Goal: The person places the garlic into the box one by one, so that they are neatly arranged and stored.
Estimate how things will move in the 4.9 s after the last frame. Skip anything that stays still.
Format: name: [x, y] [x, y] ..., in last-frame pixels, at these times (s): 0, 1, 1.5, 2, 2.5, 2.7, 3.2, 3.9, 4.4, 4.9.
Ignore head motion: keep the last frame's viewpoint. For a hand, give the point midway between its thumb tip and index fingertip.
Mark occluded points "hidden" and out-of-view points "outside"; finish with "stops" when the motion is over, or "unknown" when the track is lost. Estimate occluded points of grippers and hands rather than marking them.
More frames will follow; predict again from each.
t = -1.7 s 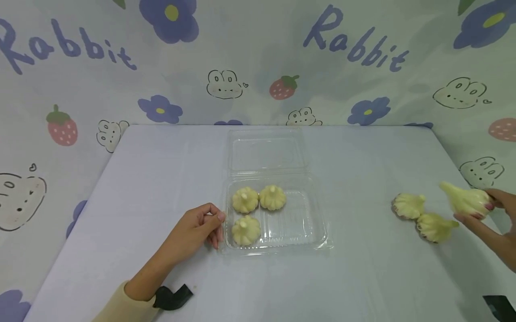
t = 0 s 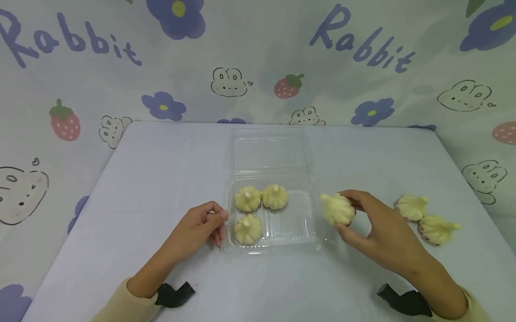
pale garlic bulb with purple-marked base: [339, 209] [303, 215] [292, 219] [286, 222] [281, 223] [279, 224] [277, 225] [277, 228] stops
right hand: [337, 213] [302, 219] [292, 224] [288, 225] [281, 227] [279, 227] [276, 228] [275, 231] [276, 231] [289, 226]

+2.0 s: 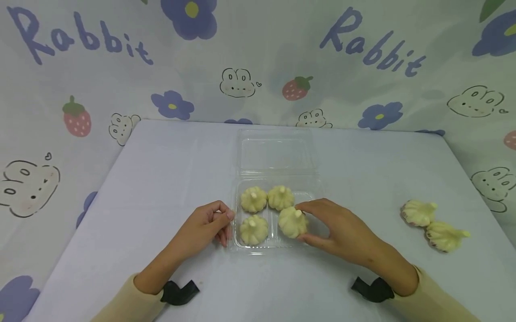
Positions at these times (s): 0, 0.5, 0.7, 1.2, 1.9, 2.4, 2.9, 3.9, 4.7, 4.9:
pale garlic bulb with purple-marked base: [293, 223] [287, 224] [285, 225] [283, 226] [283, 229] stops
right hand: [294, 226] [287, 228] [285, 228] [282, 229] [281, 232] [282, 232] [296, 227] [404, 220] [451, 229] [452, 232]

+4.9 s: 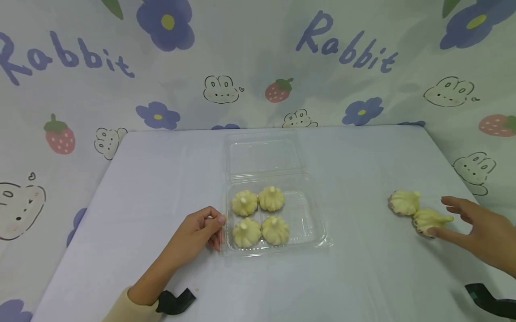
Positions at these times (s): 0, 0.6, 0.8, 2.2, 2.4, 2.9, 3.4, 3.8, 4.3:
pale garlic bulb with long stem: [430, 222] [430, 222] [430, 221] [415, 219] [400, 209] [358, 198] [322, 190] [303, 192] [294, 195]
right hand: [435, 219] [432, 224] [433, 225] [416, 226] [404, 217] [359, 204] [323, 196] [303, 197] [294, 201]

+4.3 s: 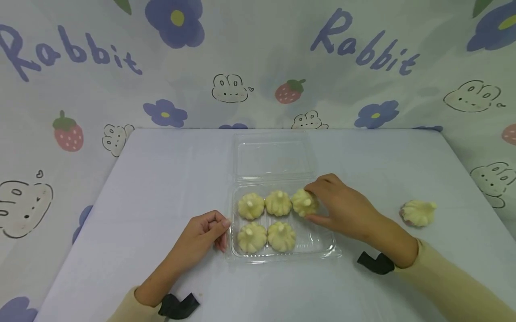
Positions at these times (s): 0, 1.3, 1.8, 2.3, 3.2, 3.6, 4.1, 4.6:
pale garlic bulb with purple-marked base: [418, 213] [418, 213] [418, 213] [418, 213] [418, 213] [418, 213] [427, 216] [431, 220]
right hand: [303, 207] [303, 207] [316, 203] [370, 197] [440, 204] [428, 212] [421, 218] [421, 220]

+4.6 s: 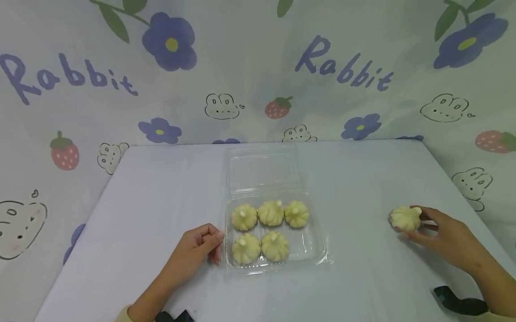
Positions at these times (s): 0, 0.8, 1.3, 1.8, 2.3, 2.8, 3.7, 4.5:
pale garlic bulb with purple-marked base: [405, 219] [406, 220] [407, 217] [402, 214] [394, 214] [371, 218] [307, 234] [301, 242]
right hand: [407, 224] [408, 224] [409, 223] [405, 219] [398, 219] [373, 224] [309, 238] [301, 245]

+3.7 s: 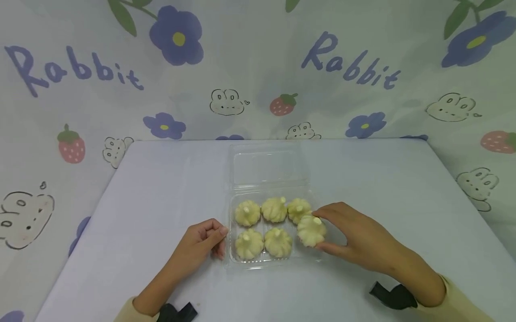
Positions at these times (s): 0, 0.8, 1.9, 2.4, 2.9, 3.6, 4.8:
pale garlic bulb with purple-marked base: [311, 231] [305, 239] stops
right hand: [313, 234] [305, 241] [310, 219] [296, 212] [300, 206] [294, 205] [272, 207]

